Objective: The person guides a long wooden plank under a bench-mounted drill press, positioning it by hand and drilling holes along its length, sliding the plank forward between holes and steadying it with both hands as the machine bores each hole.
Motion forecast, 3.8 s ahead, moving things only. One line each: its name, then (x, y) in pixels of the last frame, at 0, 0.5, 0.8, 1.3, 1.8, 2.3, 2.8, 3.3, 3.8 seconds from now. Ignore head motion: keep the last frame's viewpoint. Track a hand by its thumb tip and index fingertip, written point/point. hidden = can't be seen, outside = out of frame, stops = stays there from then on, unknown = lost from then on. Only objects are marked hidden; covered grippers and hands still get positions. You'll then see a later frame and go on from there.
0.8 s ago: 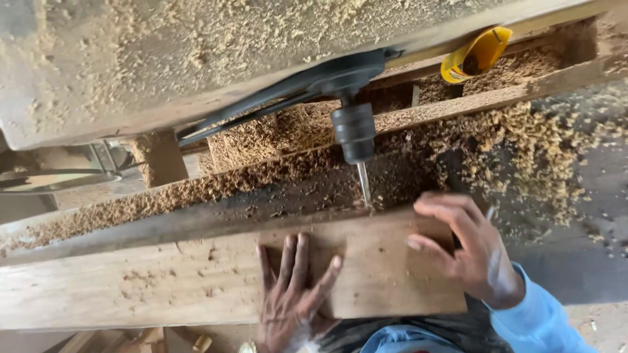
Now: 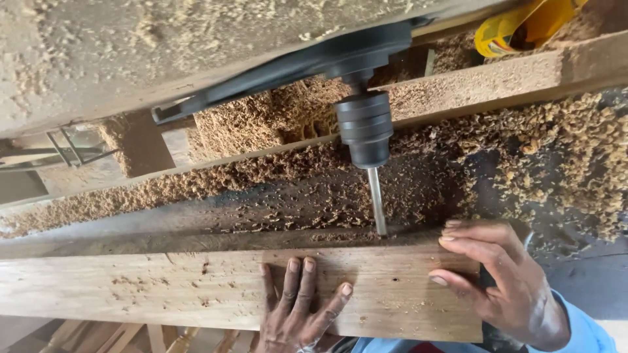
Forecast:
long wooden plank: (221, 290) (220, 281) (220, 277) (215, 278) (208, 288) (199, 283) (202, 304) (172, 340) (175, 341)
left hand: (347, 315)/(347, 283) (345, 314)/(346, 279) (346, 305)/(349, 266) (354, 315)/(342, 262) (351, 311)/(344, 254) (356, 309)/(338, 246) (352, 303)/(341, 256) (355, 325)/(335, 308) (357, 324)/(344, 301)
right hand: (435, 282)/(449, 241) (437, 274)/(449, 234) (442, 257)/(454, 219) (464, 255)/(498, 211) (486, 309)/(508, 254) (513, 274)/(507, 238) (506, 262)/(502, 244) (429, 227)/(455, 196) (431, 243)/(462, 218)

